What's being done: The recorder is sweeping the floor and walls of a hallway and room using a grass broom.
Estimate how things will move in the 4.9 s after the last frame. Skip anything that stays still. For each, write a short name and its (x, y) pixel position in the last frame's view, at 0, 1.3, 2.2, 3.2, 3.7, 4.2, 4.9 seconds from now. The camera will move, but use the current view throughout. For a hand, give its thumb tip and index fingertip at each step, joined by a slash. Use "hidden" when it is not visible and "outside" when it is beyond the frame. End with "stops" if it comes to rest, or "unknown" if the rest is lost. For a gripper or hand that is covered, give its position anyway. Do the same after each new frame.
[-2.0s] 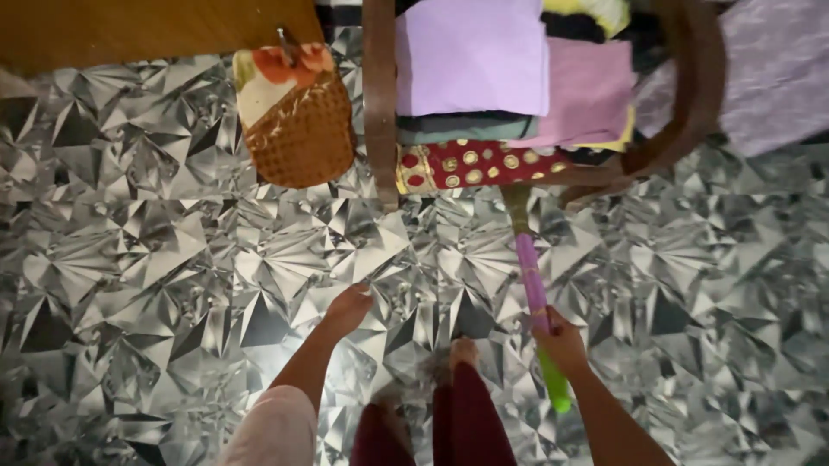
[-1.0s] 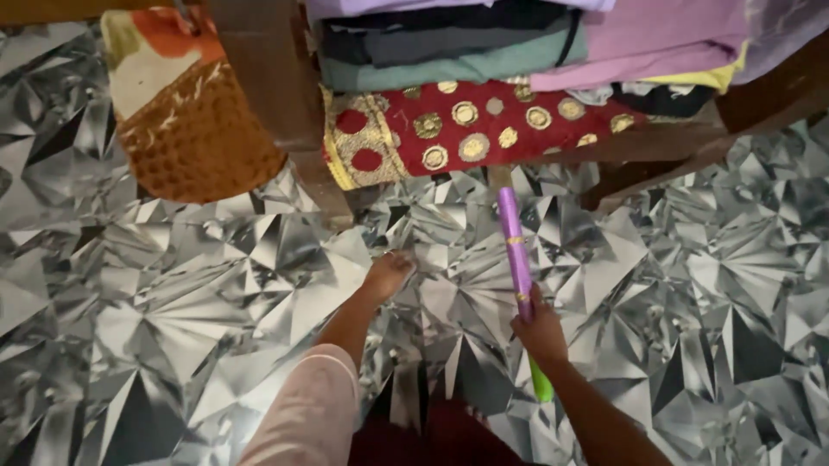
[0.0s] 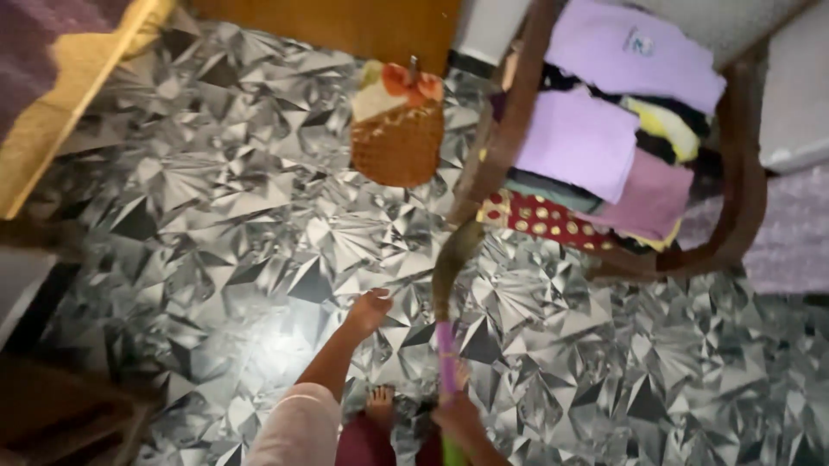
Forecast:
grass broom with purple and green handle: (444, 324) (221, 326) (314, 308) (405, 183) (446, 156) (401, 200) (225, 208)
left hand: (388, 304)/(391, 305) (198, 378)/(198, 366) (127, 393)/(124, 380) (305, 235)/(306, 238) (313, 208)/(313, 205) (309, 198)/(311, 194) (241, 264)/(239, 254)
right hand: (438, 410)/(451, 406) (269, 381)/(271, 372) (334, 360)/(342, 355) (445, 301)/(459, 261) (435, 211)/(442, 211) (404, 241)/(413, 233) (254, 258)/(261, 258)

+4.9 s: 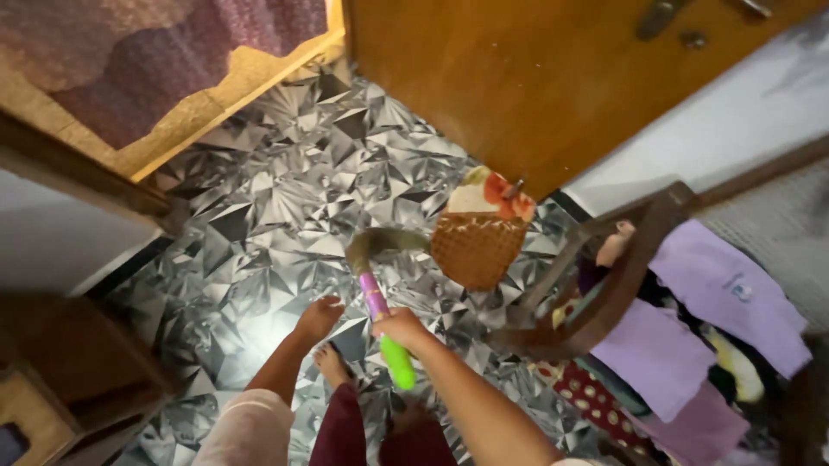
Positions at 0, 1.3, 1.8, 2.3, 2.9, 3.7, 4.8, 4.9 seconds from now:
grass broom with purple and green handle: (367, 276) (402, 196) (380, 100) (365, 71) (333, 77) (328, 104) (282, 176) (290, 215)
left hand: (343, 312)/(346, 304) (300, 257)/(299, 254) (331, 215)/(328, 214) (330, 200)/(328, 201) (306, 225)/(303, 228) (302, 250)/(298, 252) (250, 326)/(248, 326) (249, 328)/(245, 326)
right hand: (374, 331)/(377, 331) (407, 239)/(410, 236) (419, 161)/(419, 141) (409, 120)/(406, 108) (367, 91)/(367, 91) (376, 155)/(371, 146) (384, 212)/(362, 184) (398, 233)/(377, 208)

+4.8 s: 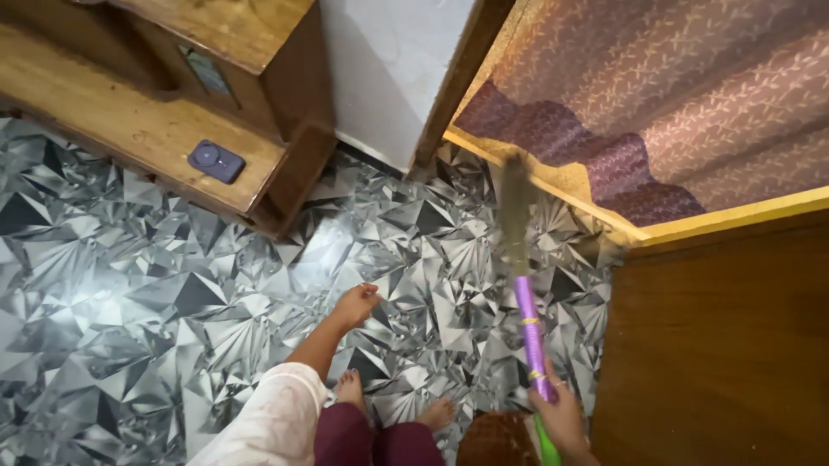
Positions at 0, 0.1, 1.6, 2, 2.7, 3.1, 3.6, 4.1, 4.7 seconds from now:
grass broom with purple and green handle: (522, 281) (485, 294) (436, 378) (544, 276) (495, 385) (507, 398) (564, 325) (522, 431) (561, 321)
left hand: (378, 298)/(374, 292) (376, 298)/(373, 289) (407, 326)/(403, 317) (405, 325)/(401, 316) (441, 321)/(436, 311) (461, 325)/(454, 316) (458, 322)/(452, 312) (459, 324)/(451, 316) (473, 307)/(468, 299)
right hand: (532, 390)/(550, 360) (516, 409)/(527, 374) (482, 454)/(480, 446) (553, 361)/(559, 332) outside/(562, 459) outside (617, 429)/(609, 390) outside (606, 421)/(606, 385)

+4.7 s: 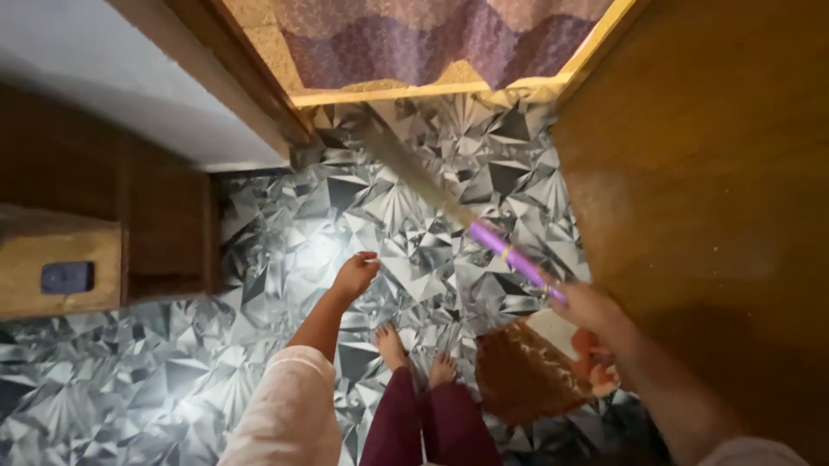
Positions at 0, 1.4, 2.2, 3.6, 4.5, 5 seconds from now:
grass broom with purple and green handle: (474, 228) (405, 159) (488, 107) (543, 200) (565, 152) (596, 35)
left hand: (380, 264)/(378, 256) (369, 178)/(366, 175) (402, 136)/(399, 136) (432, 129)/(428, 129) (444, 115)/(440, 116) (425, 117)/(423, 118)
right hand: (555, 301)/(543, 266) (466, 207)/(458, 192) (538, 184)/(540, 183) (591, 254)/(589, 259) (574, 196)/(580, 193) (578, 82)/(572, 97)

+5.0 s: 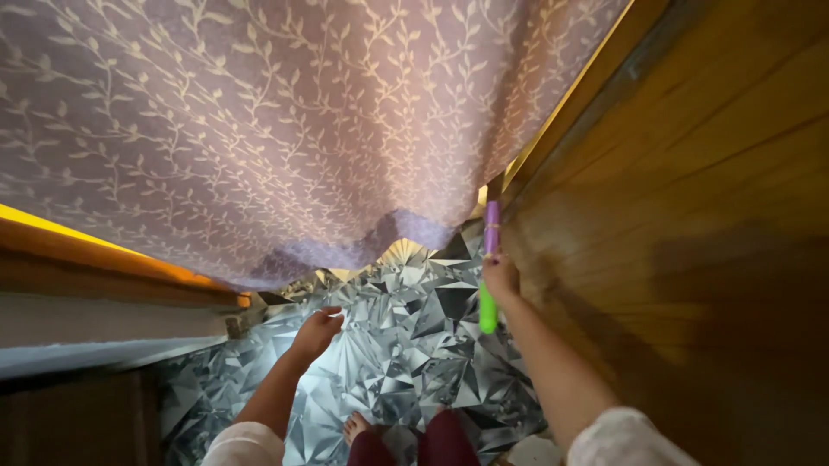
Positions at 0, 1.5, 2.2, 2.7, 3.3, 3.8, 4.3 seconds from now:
grass broom with purple and green handle: (492, 210) (479, 208) (497, 194) (499, 171) (492, 166) (504, 166) (501, 176)
mauve leaf-patterned curtain: (311, 129) (311, 129) (311, 129) (311, 129) (311, 129) (311, 129) outside
left hand: (341, 318)/(340, 310) (354, 249)/(354, 248) (349, 262)/(346, 255) (359, 251)/(360, 251) (386, 214)/(381, 206) (438, 175)/(436, 166) (525, 136)/(533, 106)
right hand: (485, 256)/(485, 267) (481, 255)/(480, 264) (519, 239)/(520, 242) (528, 213)/(540, 197) (518, 204)/(543, 189) (518, 200)/(518, 208) (507, 218)/(503, 224)

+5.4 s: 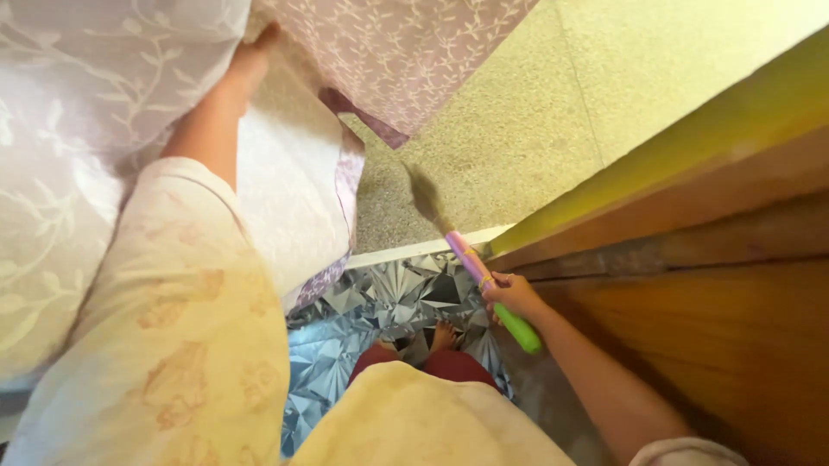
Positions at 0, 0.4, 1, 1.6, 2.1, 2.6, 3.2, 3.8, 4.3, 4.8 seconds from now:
grass broom with purple and green handle: (452, 237) (384, 253) (430, 249) (515, 165) (387, 284) (487, 204) (442, 218) (437, 205) (515, 220) (434, 259)
mauve leaf-patterned curtain: (278, 110) (283, 84) (239, 64) (289, 64) (279, 48) (261, 37) (264, 18) (276, 7) (298, 41) (308, 40)
left hand: (277, 25)/(232, 23) outside outside outside outside outside outside outside outside outside
right hand: (486, 294)/(487, 275) (441, 280)/(423, 262) (454, 248)/(460, 240) (553, 214)/(559, 207) (426, 305)/(425, 300) (480, 251)/(485, 252) (456, 252)/(460, 254) (468, 252)/(467, 237) (508, 287)/(513, 283) (467, 292)/(469, 291)

